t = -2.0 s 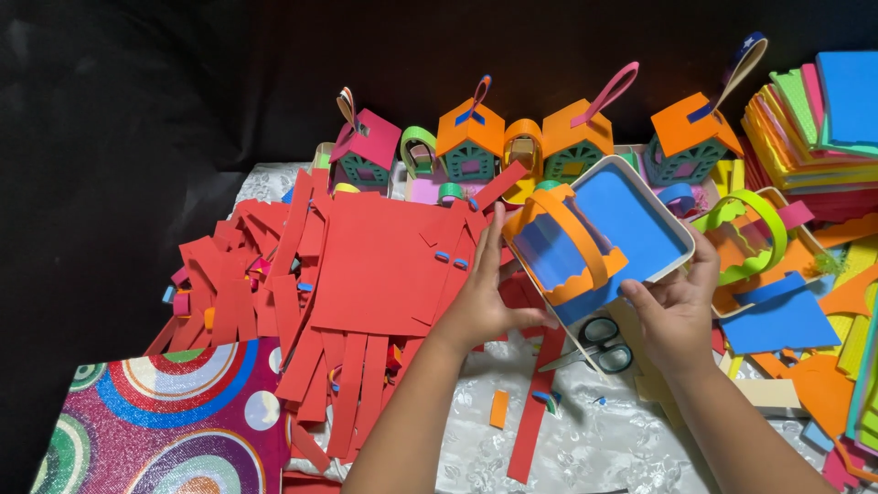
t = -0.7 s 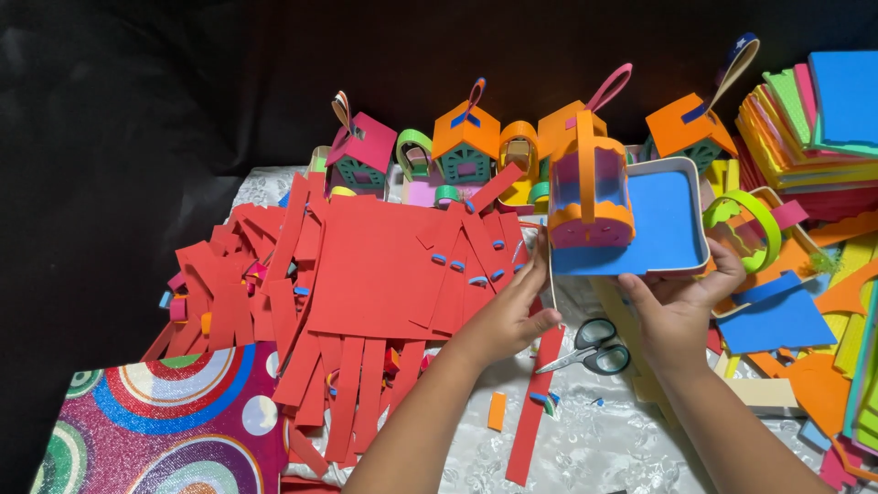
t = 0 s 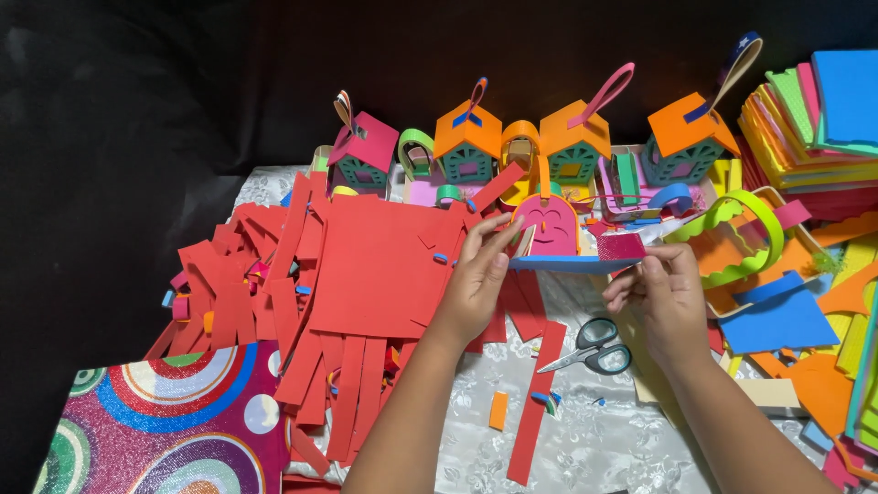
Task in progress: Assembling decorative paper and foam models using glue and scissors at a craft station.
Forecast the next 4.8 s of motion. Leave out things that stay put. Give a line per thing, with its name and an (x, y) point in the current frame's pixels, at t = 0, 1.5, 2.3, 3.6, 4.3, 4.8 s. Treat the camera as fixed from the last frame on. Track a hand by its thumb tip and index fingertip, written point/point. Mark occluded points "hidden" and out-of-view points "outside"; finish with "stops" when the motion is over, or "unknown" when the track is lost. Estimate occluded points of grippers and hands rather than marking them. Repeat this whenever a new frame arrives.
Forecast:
left hand: (502, 257)/(521, 221) (533, 274)/(515, 270) (546, 286)/(540, 271) (541, 281)/(550, 269) (546, 282)/(553, 263) (548, 286)/(553, 275)
right hand: (658, 260)/(649, 248) (639, 261)/(636, 241) (641, 257)/(635, 237) (649, 252)/(639, 236) (641, 257)/(634, 239) (636, 259)/(634, 239)

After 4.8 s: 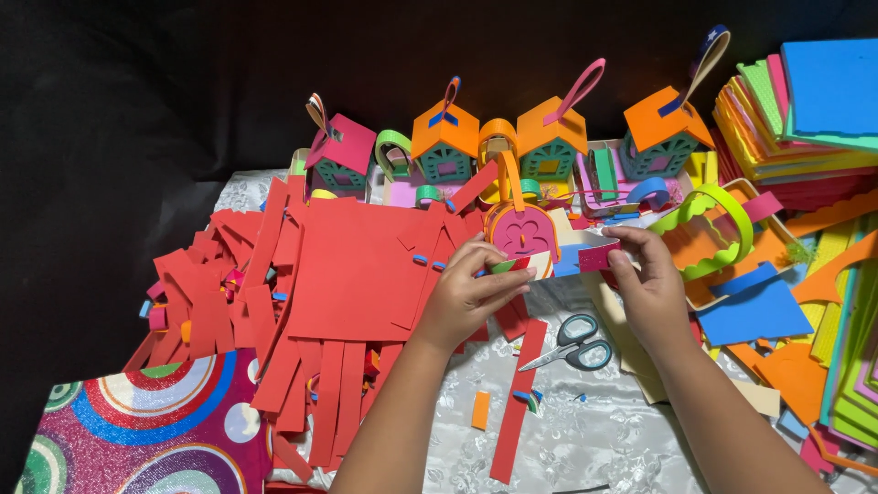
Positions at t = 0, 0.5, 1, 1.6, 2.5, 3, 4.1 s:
foam model with blue base, pink door and orange handle: (546, 243) (544, 243) (539, 234) stops
small scissors with dark teal handles: (571, 349) (565, 351) (569, 354) (564, 305) (567, 299) (556, 305) (557, 301)
left hand: (525, 286)/(529, 275) (526, 291)/(534, 273) (524, 279)/(520, 247) (523, 268)/(510, 234) (525, 270)/(514, 237) (528, 275)/(521, 245) (527, 279)/(521, 245)
right hand: (613, 257)/(611, 236) (588, 360)/(593, 353) (584, 367)/(583, 362) (553, 312)/(551, 329) (563, 305)/(553, 326) (542, 312)/(545, 326) (547, 315)/(557, 331)

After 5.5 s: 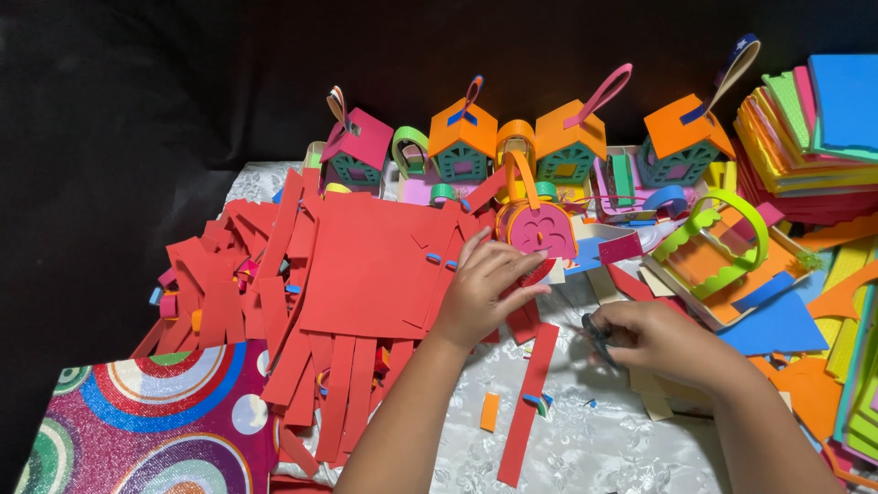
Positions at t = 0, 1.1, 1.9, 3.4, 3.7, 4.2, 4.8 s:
foam model with blue base, pink door and orange handle: (554, 237) (562, 239) (567, 235) (574, 234) stops
small scissors with dark teal handles: (598, 338) (580, 352) stops
left hand: (547, 293)/(543, 257) (534, 282)/(533, 253) (523, 272)/(489, 216) (533, 275)/(508, 232) stops
right hand: (604, 353)/(598, 349) (621, 280)/(652, 252) (631, 292)/(654, 257) (624, 286)/(645, 254) stops

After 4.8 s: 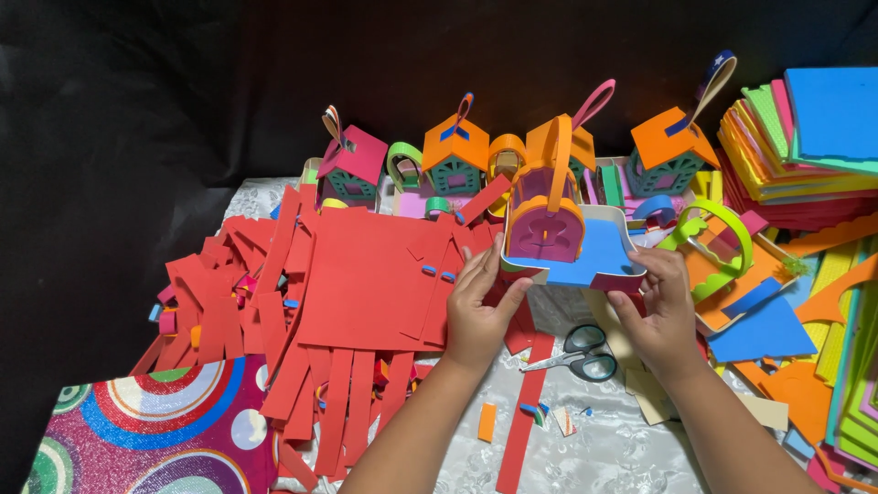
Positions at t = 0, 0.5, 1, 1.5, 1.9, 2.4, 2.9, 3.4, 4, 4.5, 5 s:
foam model with blue base, pink door and orange handle: (568, 242) (571, 243) (572, 241) (568, 253) (566, 288) (553, 291) (413, 237) (425, 242) (533, 279) (517, 262) (537, 257)
small white glue bottle: (650, 237) (650, 237) (650, 237) (650, 237) (650, 237) (650, 237) (650, 237) (650, 237) (627, 275) (599, 293) (634, 234)
left hand: (529, 282)/(499, 238) (533, 286)/(503, 239) (534, 286)/(504, 237) (531, 291)/(498, 240) (534, 295)/(515, 247) (495, 287)/(484, 244) (356, 247)/(349, 235) (365, 248)/(350, 234) (474, 286)/(458, 240) (472, 277)/(446, 241) (529, 290)/(506, 260)
right hand: (616, 291)/(635, 258) (619, 293)/(638, 259) (619, 292)/(640, 258) (624, 292)/(639, 255) (615, 299)/(616, 256) (661, 301)/(636, 246) (620, 282)/(605, 267) (620, 271)/(613, 256) (625, 269)/(613, 254) (605, 291)/(595, 266) (634, 293)/(617, 280)

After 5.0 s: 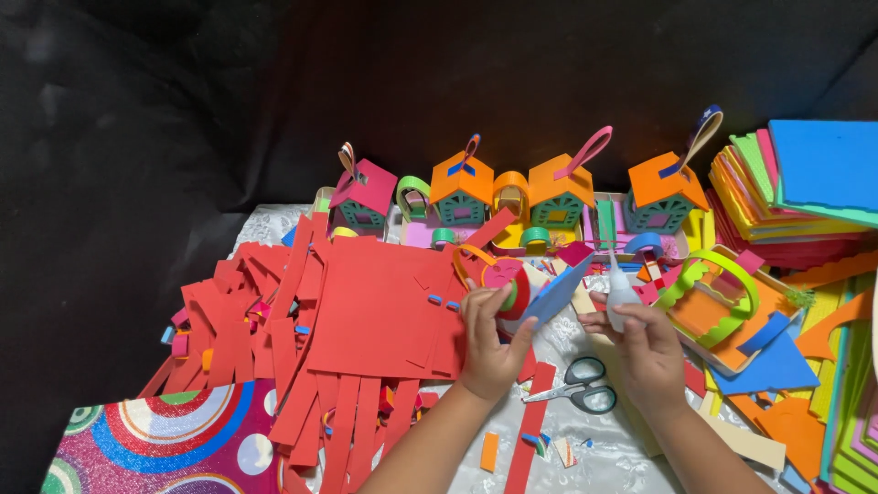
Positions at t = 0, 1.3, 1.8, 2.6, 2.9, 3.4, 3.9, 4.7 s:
foam model with blue base, pink door and orange handle: (538, 288) (554, 297) stops
small white glue bottle: (621, 295) (671, 305) (669, 304) (671, 302) (673, 303) (683, 300) (694, 297) (701, 295)
left hand: (530, 320)/(509, 291) (535, 344)/(535, 344) (535, 344)/(536, 345) (536, 344)/(537, 346) (538, 344)/(537, 346) (534, 345)/(537, 347) (534, 343)/(537, 346) (563, 341)/(541, 329)
right hand: (631, 325)/(614, 312) (691, 320)/(659, 314) (691, 320)/(659, 311) (693, 317)/(662, 309) (694, 315)/(665, 309) (698, 309)/(672, 303) (710, 305)/(682, 299) (718, 305)/(736, 296)

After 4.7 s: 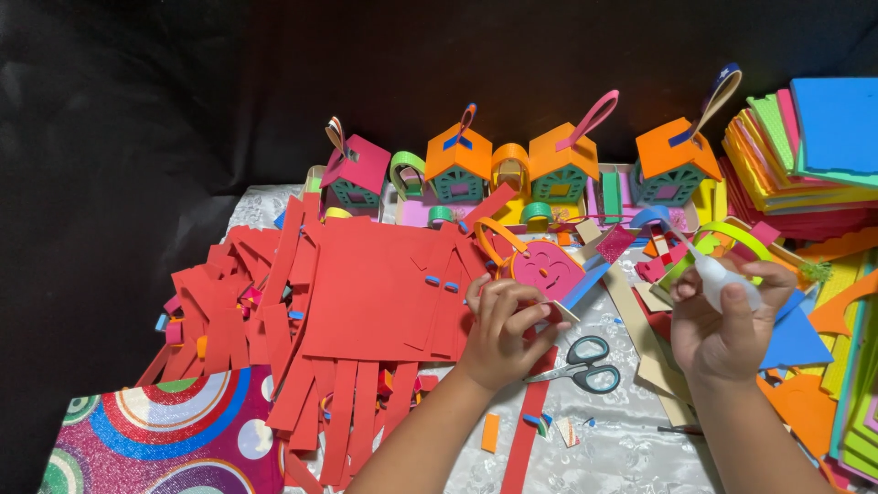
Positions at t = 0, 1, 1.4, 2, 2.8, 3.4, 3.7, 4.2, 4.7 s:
left hand: (566, 324)/(543, 312) (560, 316)/(563, 285) (548, 307)/(558, 285) (548, 305)/(561, 289) (559, 315)/(565, 289) (566, 314)/(576, 297) (564, 313)/(578, 301) stops
right hand: (731, 283)/(751, 273) (608, 307)/(591, 291) (604, 304)/(581, 291) (606, 304)/(578, 291) (607, 304)/(578, 290) (610, 304)/(583, 293) (610, 304)/(583, 292) (609, 303)/(577, 294) (607, 306)/(576, 292)

